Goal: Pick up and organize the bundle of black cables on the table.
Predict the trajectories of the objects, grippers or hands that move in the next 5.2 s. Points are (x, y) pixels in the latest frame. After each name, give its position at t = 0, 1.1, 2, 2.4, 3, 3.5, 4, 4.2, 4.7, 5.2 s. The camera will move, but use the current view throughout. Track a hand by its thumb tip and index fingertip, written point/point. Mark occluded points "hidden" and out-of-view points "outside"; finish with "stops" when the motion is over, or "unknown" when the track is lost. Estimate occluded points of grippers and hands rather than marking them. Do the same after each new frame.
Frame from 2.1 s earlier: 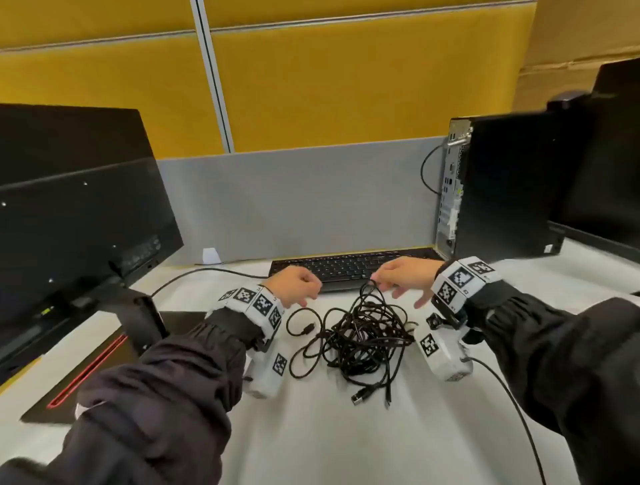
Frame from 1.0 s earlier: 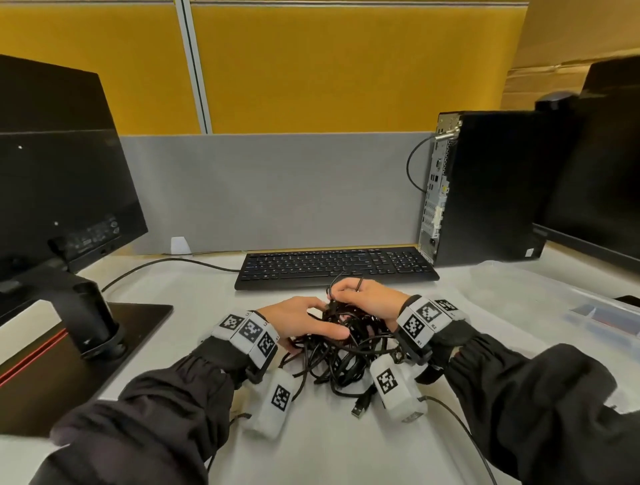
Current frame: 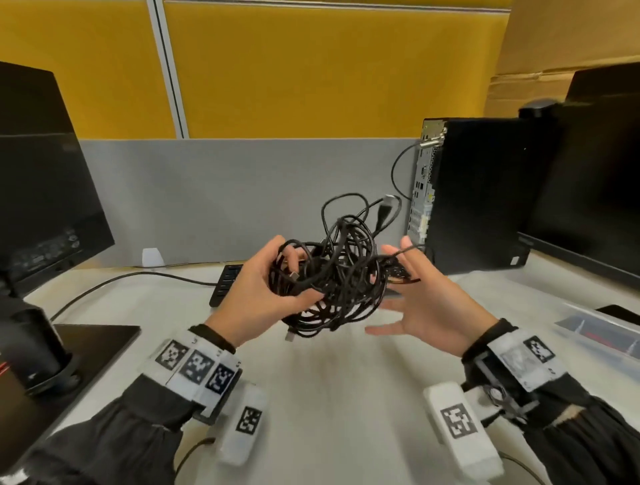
tangled bundle of black cables: (335, 275) (305, 265) (307, 282) (304, 284) (289, 264) (282, 257) (258, 249) (254, 244) (271, 239) (278, 250)
left hand: (322, 294)/(293, 276) (303, 288)/(282, 261) (294, 293)/(286, 270) (296, 291)/(290, 284) (283, 264)/(274, 269) (271, 262)/(274, 273) (253, 256)/(260, 261) (242, 248)/(244, 249) (255, 245)/(251, 246) (270, 257)/(263, 256)
right hand: (397, 241)/(370, 250) (353, 271)/(350, 262) (357, 261)/(336, 265) (364, 230)/(338, 240) (310, 253)/(315, 239) (373, 219)/(358, 232) (409, 212)/(439, 259) (382, 256)/(382, 233) (307, 278)/(303, 263) (321, 252)/(317, 255)

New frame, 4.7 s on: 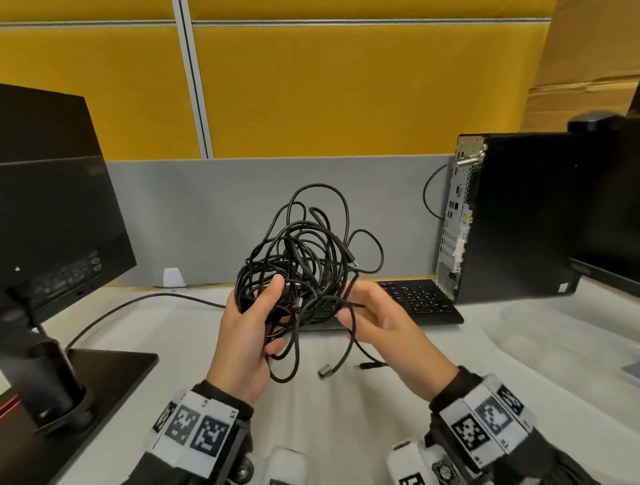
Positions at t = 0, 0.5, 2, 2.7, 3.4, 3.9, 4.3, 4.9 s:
tangled bundle of black cables: (298, 270) (307, 284) (316, 315) (323, 338) (324, 347) (314, 326) (309, 304) (312, 308)
left hand: (281, 277)/(276, 277) (297, 290)/(288, 287) (280, 291)/(287, 292) (314, 371)/(298, 286) (302, 332)/(309, 326) (282, 295)/(296, 301) (267, 282)/(280, 287) (276, 272)/(291, 278)
right hand: (337, 314)/(332, 297) (354, 287)/(351, 291) (363, 292)/(373, 308) (372, 312)/(384, 321) (367, 299)/(384, 300) (367, 327)/(375, 332) (368, 307)/(357, 305) (351, 287)/(357, 301)

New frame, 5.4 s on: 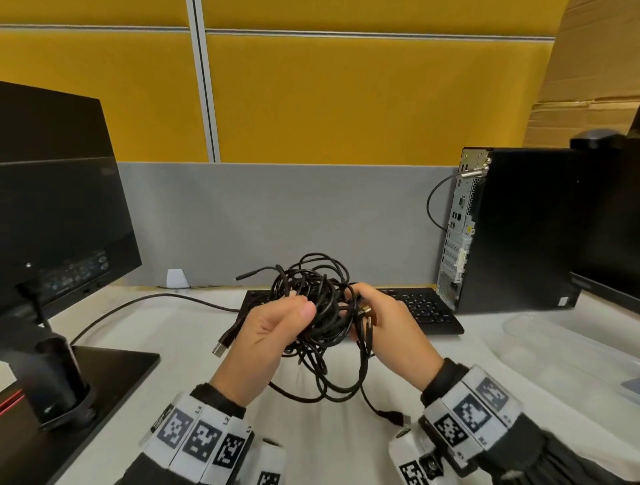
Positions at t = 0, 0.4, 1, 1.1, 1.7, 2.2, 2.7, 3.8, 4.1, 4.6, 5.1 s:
tangled bundle of black cables: (318, 308) (331, 313) (315, 334) (312, 334) (294, 349) (317, 362) (325, 347) (323, 338) (333, 340) (334, 362) (334, 349)
left hand: (311, 304)/(320, 328) (317, 341)/(301, 270) (286, 298)/(300, 295) (283, 297)/(295, 298) (282, 298)/(293, 298) (329, 358)/(313, 305) (309, 321)/(307, 309) (299, 311)/(304, 300) (320, 317)/(325, 299) (347, 345)/(342, 332) (348, 348)/(339, 308)
right hand: (350, 315)/(333, 299) (362, 292)/(357, 304) (356, 310)/(351, 301) (353, 309)/(349, 297) (306, 328)/(308, 325) (312, 301)/(321, 309) (374, 267)/(392, 270) (334, 270)/(340, 286) (362, 251)/(368, 262) (352, 257)/(364, 265) (355, 304)/(362, 309)

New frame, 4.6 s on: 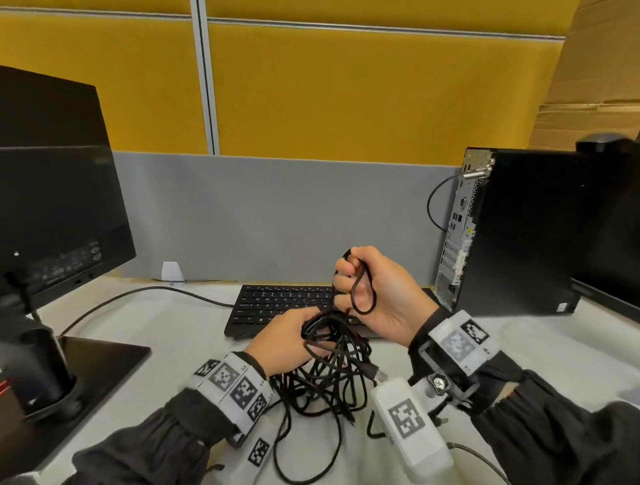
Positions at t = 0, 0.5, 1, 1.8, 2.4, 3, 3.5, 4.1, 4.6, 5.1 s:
tangled bundle of black cables: (326, 362) (327, 349) (328, 358) (318, 364) (328, 360) (319, 310) (339, 315) (334, 353) (348, 368) (351, 365)
left hand: (340, 345)/(336, 332) (342, 349)/(334, 307) (338, 368)/(323, 309) (324, 373)/(325, 307) (311, 359)/(304, 336) (320, 323)/(307, 298) (330, 377)/(332, 318) (356, 290)/(350, 300) (310, 245)/(311, 246) (305, 221)/(304, 248)
right hand: (348, 256)/(361, 265) (350, 304)/(357, 309) (324, 321)/(332, 309) (339, 305)/(346, 330) (360, 316)/(368, 323) (344, 300)/(363, 310) (369, 287)/(368, 291) (347, 312)/(349, 307) (366, 322)/(362, 316) (370, 328)/(376, 328)

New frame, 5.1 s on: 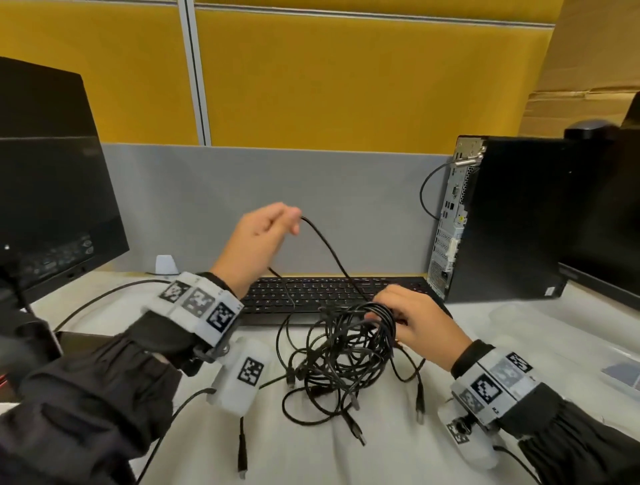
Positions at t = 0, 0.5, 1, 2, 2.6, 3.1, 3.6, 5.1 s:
tangled bundle of black cables: (348, 350) (349, 345) (344, 347) (371, 341) (413, 287) (413, 281) (392, 291) (369, 340)
left hand: (301, 209)/(300, 236) (318, 247)/(306, 201) (370, 272)/(366, 258) (239, 195)/(249, 212) (283, 306)/(274, 302) (352, 316)/(357, 302) (297, 263)/(310, 279) (344, 301)/(348, 312)
right hand: (366, 314)/(372, 315) (375, 309)/(368, 309) (367, 309)/(364, 306) (403, 308)/(405, 316) (445, 264)/(438, 271) (439, 258)/(428, 269) (423, 274)/(424, 286) (374, 295)/(385, 279)

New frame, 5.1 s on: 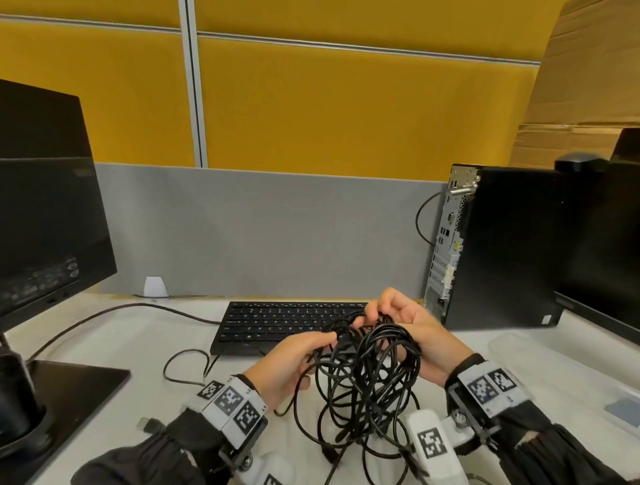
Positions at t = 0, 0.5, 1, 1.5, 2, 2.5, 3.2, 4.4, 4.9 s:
tangled bundle of black cables: (365, 375) (351, 367) (339, 376) (310, 364) (306, 381) (306, 380) (307, 380) (298, 379) (313, 373)
left hand: (340, 331)/(343, 343) (322, 305)/(328, 325) (309, 308)/(312, 337) (270, 297)/(280, 318) (304, 313)/(296, 301) (311, 358)/(314, 344) (287, 355)/(318, 336) (309, 327)/(305, 330) (247, 262)/(251, 270)
right hand: (371, 328)/(382, 311) (374, 315)/(359, 308) (325, 323)/(338, 320) (366, 276)/(369, 289) (357, 271)/(348, 284) (354, 279)/(345, 283) (345, 301)/(350, 303) (306, 322)/(316, 299) (335, 320)/(354, 342)

